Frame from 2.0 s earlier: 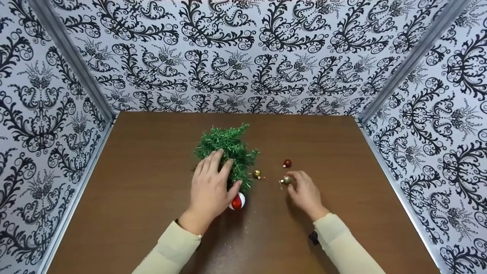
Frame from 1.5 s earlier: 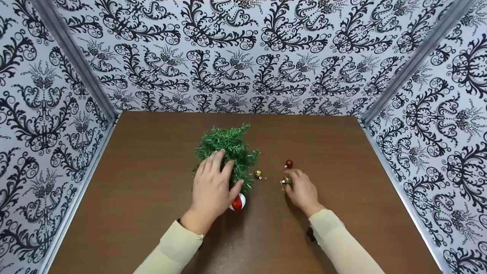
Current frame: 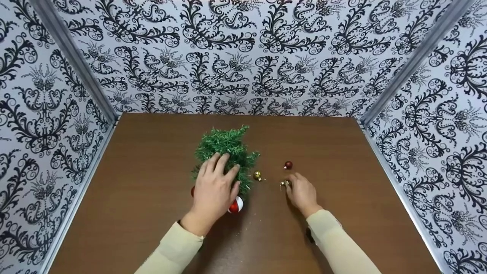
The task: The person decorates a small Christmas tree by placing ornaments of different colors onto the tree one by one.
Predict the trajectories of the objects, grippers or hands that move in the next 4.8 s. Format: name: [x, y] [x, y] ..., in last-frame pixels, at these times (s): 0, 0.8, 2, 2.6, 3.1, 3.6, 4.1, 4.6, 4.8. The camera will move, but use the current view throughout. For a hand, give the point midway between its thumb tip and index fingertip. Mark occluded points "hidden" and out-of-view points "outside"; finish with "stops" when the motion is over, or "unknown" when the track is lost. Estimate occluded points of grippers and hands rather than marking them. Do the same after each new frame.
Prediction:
small green Christmas tree: [226, 159] [228, 162] [230, 165] stops
textured pale gold ornament: [286, 183] [286, 183] [286, 183] [287, 183] [286, 183] [286, 183] [283, 183] [274, 187] [271, 189]
left hand: [240, 175] [234, 180] [227, 175] [220, 173] [218, 176] [221, 176] [224, 179] stops
right hand: [288, 184] [288, 184] [288, 185] [288, 184] [288, 184] [287, 184] [284, 185] [276, 190] [272, 191]

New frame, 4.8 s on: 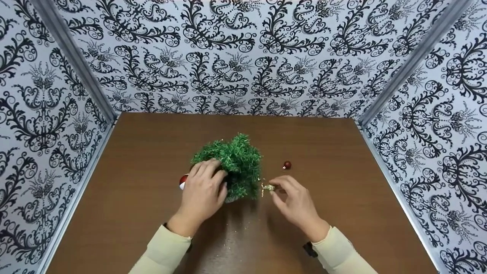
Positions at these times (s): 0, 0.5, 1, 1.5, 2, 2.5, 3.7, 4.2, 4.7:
textured pale gold ornament: [271, 188] [261, 191] [254, 195] [255, 198] [247, 202] [247, 201] [242, 202] stops
left hand: [226, 180] [234, 185] [246, 193] [242, 195] [241, 195] [242, 195] [240, 191] [238, 190] [236, 192]
right hand: [272, 190] [263, 194] [256, 200] [255, 201] [248, 204] [245, 203] [253, 195] [252, 194] [249, 197]

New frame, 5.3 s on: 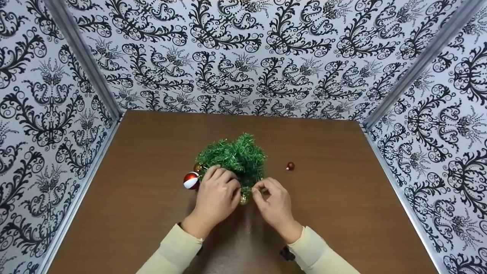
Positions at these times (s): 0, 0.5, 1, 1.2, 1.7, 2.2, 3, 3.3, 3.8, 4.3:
right hand: [255, 192] [255, 193] [253, 198] [254, 199] [254, 195] [255, 194] [254, 191] [252, 197] [258, 197] [280, 191]

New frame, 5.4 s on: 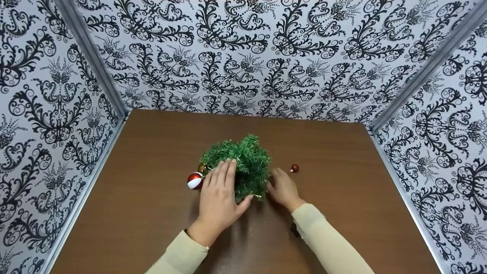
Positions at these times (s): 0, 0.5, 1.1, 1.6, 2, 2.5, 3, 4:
shiny gold ball ornament: hidden hidden hidden [271, 174] [271, 175] [271, 176] [272, 176] [273, 185]
left hand: [244, 180] [243, 180] [247, 178] [236, 178] [229, 177] [223, 174] stops
right hand: [269, 179] [267, 175] [268, 179] [268, 177] [268, 178] [268, 179] [269, 179] [274, 189]

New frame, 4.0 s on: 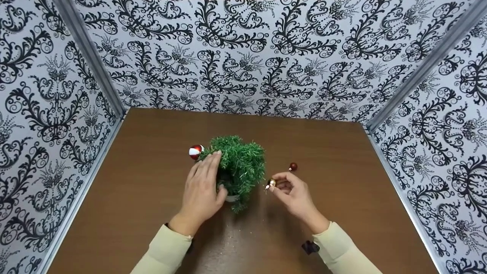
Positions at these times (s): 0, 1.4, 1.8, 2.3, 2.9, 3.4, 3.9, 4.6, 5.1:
shiny gold ball ornament: [272, 183] [265, 186] [262, 187] [259, 187] [260, 188] [260, 192] hidden hidden [250, 199]
left hand: [222, 171] [226, 173] [237, 184] [248, 193] [253, 201] [247, 195] [247, 193] [249, 195] [244, 190]
right hand: [273, 187] [266, 190] [263, 192] [260, 192] [261, 192] [260, 195] [252, 198] [249, 200] [254, 192]

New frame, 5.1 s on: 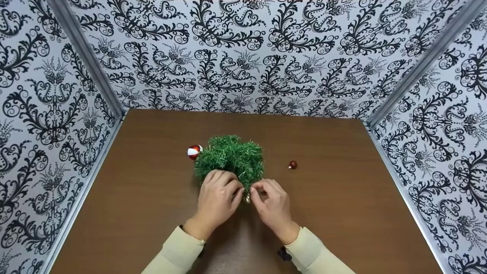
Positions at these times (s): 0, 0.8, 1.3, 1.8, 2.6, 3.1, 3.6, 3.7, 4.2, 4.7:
left hand: [243, 190] [239, 187] [240, 188] [239, 190] [254, 184] [253, 180] stops
right hand: [253, 191] [252, 190] [254, 191] [256, 189] [261, 193] [284, 186] [301, 167] [300, 165] [296, 163] [295, 165]

